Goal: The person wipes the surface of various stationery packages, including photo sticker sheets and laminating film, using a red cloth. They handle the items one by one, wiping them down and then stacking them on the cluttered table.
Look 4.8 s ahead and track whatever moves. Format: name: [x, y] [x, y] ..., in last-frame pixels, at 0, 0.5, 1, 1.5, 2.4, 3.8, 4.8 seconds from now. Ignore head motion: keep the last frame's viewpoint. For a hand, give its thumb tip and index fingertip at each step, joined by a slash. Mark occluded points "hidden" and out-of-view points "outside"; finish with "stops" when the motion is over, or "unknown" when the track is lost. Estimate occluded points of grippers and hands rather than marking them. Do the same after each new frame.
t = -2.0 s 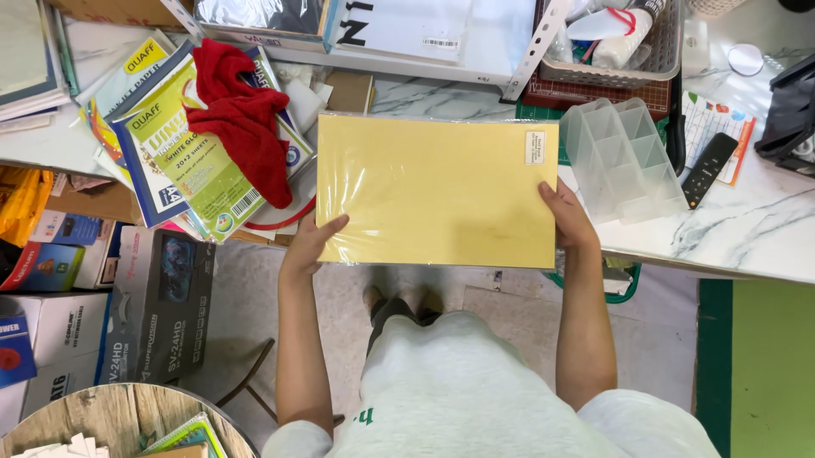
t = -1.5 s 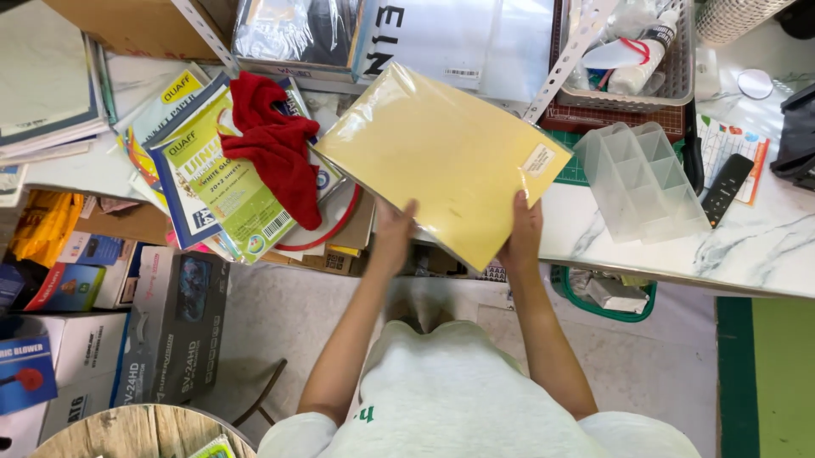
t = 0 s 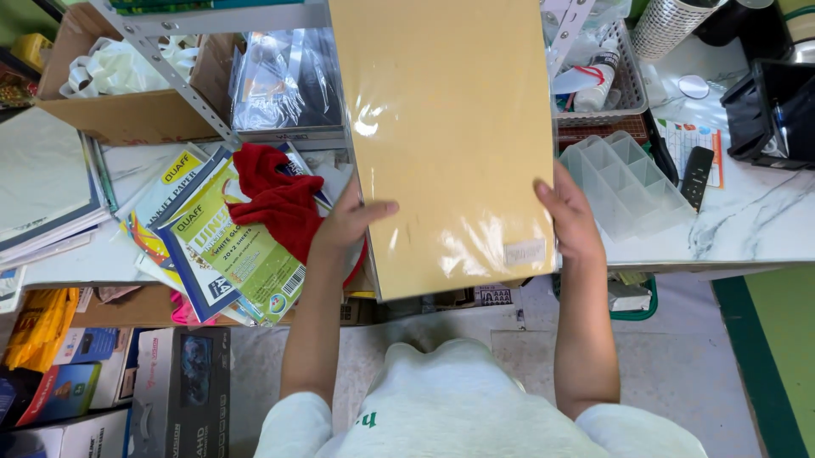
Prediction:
yellow paper pack in clear wrap: [448, 134] [440, 44] outside outside hidden hidden hidden
red cloth: [280, 201] [280, 201] [280, 201] [280, 201] [280, 201] [246, 194] [216, 237]
green vinyl inkjet sticker pack: [242, 248] [242, 248] [242, 248] [242, 248] [242, 248] [213, 237] [239, 234]
left hand: [392, 205]/[389, 161] [363, 63]/[371, 34] [335, 32]/outside [337, 10]/outside outside [267, 286]/[250, 276] [242, 277]/[230, 273]
right hand: [537, 185]/[532, 151] [547, 125]/[524, 103] outside outside unknown

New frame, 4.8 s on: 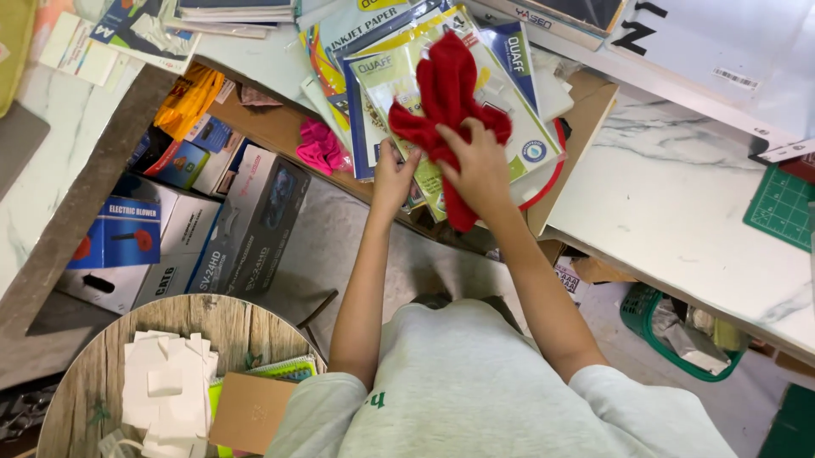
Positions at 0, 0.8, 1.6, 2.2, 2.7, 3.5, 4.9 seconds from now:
red cloth: [450, 112] [620, 179] [667, 195] stops
green vinyl inkjet sticker pack: [439, 108] [441, 123] [497, 145] [483, 138] [422, 167] [296, 244] [33, 68]
left hand: [415, 154]/[401, 142] [410, 155]/[392, 131] [432, 174]/[429, 143] [417, 176]/[414, 147] [382, 224]/[366, 200] [284, 295]/[266, 284] [45, 128]/[36, 115]
right hand: [440, 164]/[441, 125] [617, 217]/[628, 186] [560, 166]/[577, 134] [543, 172]/[566, 124] [488, 162]/[479, 129] [358, 212]/[338, 185] [160, 79]/[154, 75]

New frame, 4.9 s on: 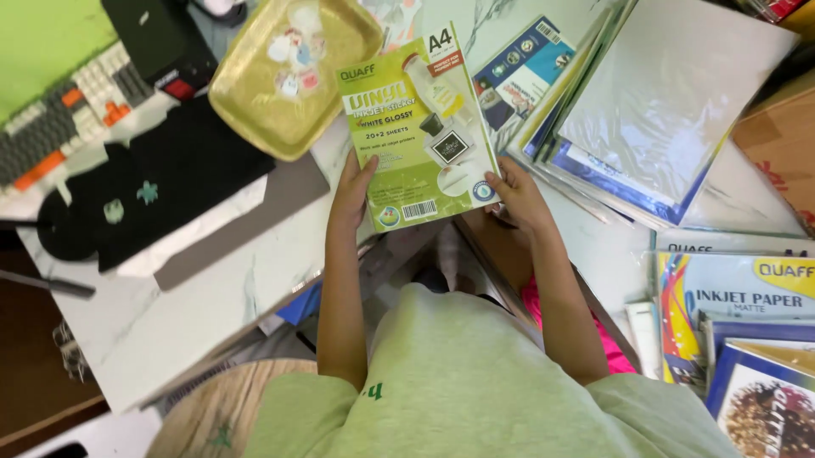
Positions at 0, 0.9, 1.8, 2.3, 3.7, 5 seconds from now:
green vinyl inkjet sticker pack: [418, 130] outside [429, 56] stops
white sheet pack in clear sleeve: [669, 95] [669, 95] [669, 95] [552, 129] [529, 140] [529, 140]
gold mirror board paper pack: [777, 352] [777, 352] [777, 352] [777, 352] [777, 352] [636, 377]
blue glitter laminating film pack: [768, 407] [768, 407] [768, 407] [768, 407] [662, 345] [648, 332]
left hand: [372, 160]/[369, 141] [385, 29]/[394, 33] [466, 117]/[473, 114] [501, 143]/[512, 125] [593, 363]/[623, 366] [584, 367]/[641, 393]
right hand: [484, 181]/[479, 171] [477, 62]/[480, 57] [510, 147]/[525, 134] [492, 172]/[512, 154] outside [601, 437]/[616, 456]

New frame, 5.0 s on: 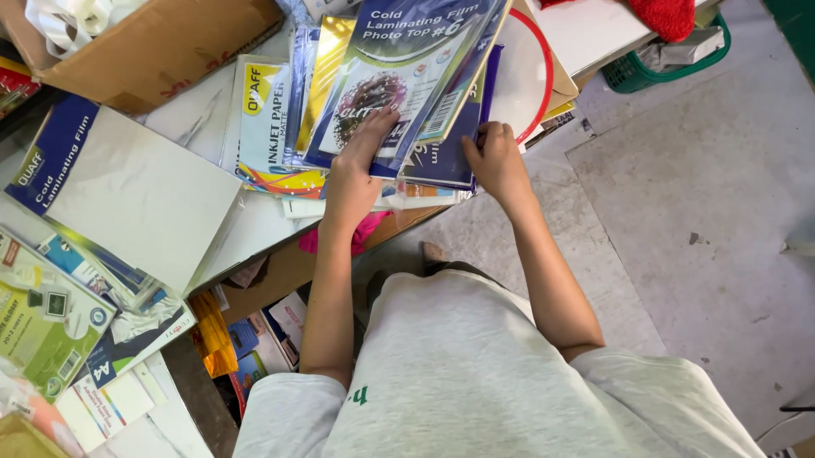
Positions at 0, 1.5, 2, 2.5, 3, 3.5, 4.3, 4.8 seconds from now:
gold mirror board paper pack: [427, 95] [503, 33] [487, 27] [463, 50] [416, 101] [383, 114] [506, 27] outside
blue glitter laminating film pack: [392, 76] [583, 70] [578, 66] [577, 78] [535, 52] [519, 57] [516, 65] [514, 70]
left hand: [382, 158]/[394, 113] [477, 139]/[473, 99] [458, 110]/[444, 76] [439, 89]/[414, 65] [347, 116]/[333, 93] [299, 183]/[260, 163] [405, 71]/[356, 61] [521, 47]/[502, 21]
right hand: [466, 138]/[485, 126] [609, 133]/[619, 107] [618, 121]/[637, 86] [658, 84]/[661, 52] [609, 24]/outside [585, 16]/outside [631, 44]/[603, 11] outside

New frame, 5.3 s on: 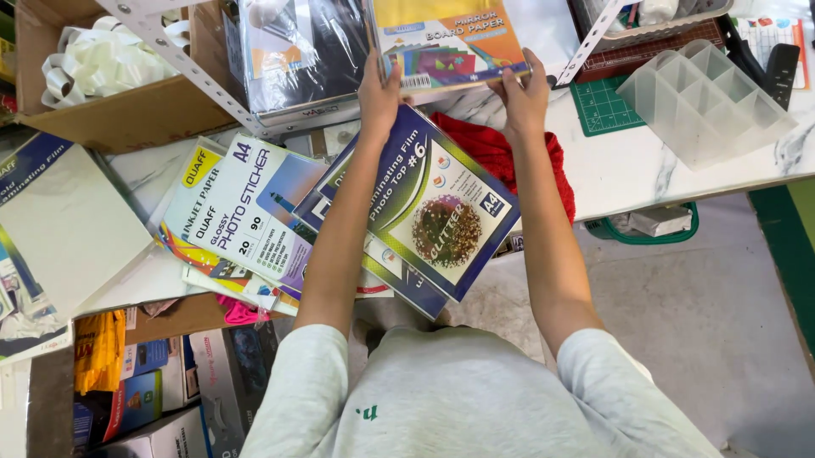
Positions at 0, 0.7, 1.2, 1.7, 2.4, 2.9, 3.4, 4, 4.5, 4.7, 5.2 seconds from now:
gold mirror board paper pack: [443, 19] [438, 3] [446, 7] [426, 53] [426, 53] hidden hidden hidden hidden hidden hidden
blue glitter laminating film pack: [433, 204] [433, 204] [433, 204] [417, 195] [425, 185] [478, 138] [481, 169] [506, 150] [459, 160] [427, 161] [432, 155]
blue glitter laminating film pack: [376, 242] [376, 242] [376, 242] [376, 242] [334, 218] [347, 211] [371, 196] [374, 191] [352, 179] [352, 214] [349, 205]
left hand: [400, 66]/[388, 46] [408, 70]/[412, 64] [413, 68]/[417, 63] [368, 165]/[368, 156] [374, 233]/[357, 208] [334, 243]/[310, 228] [333, 175]/[314, 154] [319, 215]/[314, 208] [357, 229]/[356, 210] [361, 221]/[361, 204] [347, 209]/[328, 193]
right hand: [506, 71]/[523, 50] [491, 51]/[518, 28] [484, 76]/[503, 41] [436, 174]/[443, 145] [456, 155]/[466, 144] [528, 133]/[531, 128] [532, 164]/[540, 154] [552, 172]/[570, 156] [494, 188]/[517, 180] [453, 200]/[482, 191] [459, 202]/[492, 185]

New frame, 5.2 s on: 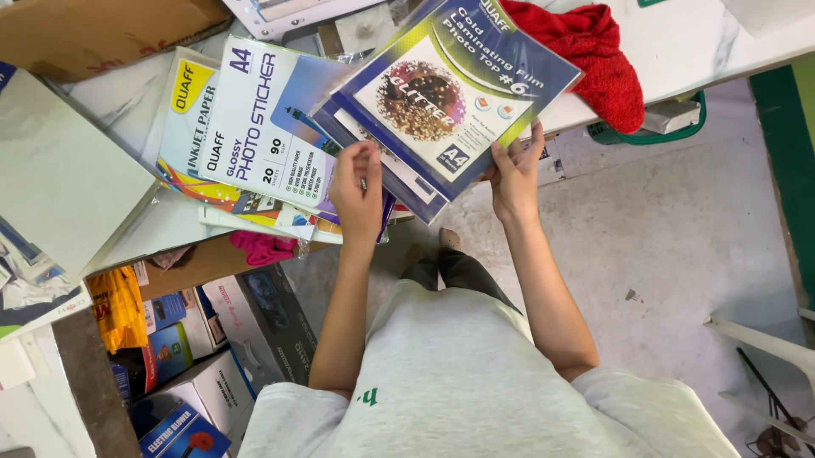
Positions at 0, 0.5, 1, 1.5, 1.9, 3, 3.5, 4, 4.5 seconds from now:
blue glitter laminating film pack: [458, 87] [444, 90] [445, 87] [442, 95] [436, 101] [445, 106] [450, 108] [452, 101] [456, 104]
blue glitter laminating film pack: [388, 159] [384, 153] [366, 198] stops
left hand: [377, 160]/[354, 143] [408, 169]/[378, 148] [390, 167]/[391, 169] [371, 153]/[367, 159] [353, 146]/[327, 131] [321, 103]/[328, 97] [360, 143]/[361, 132] [365, 162]/[372, 151] [375, 170]/[387, 152]
right hand: [499, 144]/[534, 120] [481, 151]/[520, 117] [420, 178]/[419, 150] [410, 185]/[403, 169] [402, 197]/[391, 180] [403, 200]/[409, 195] [396, 236]/[402, 205] [430, 209]/[433, 203] [440, 220]/[428, 200]

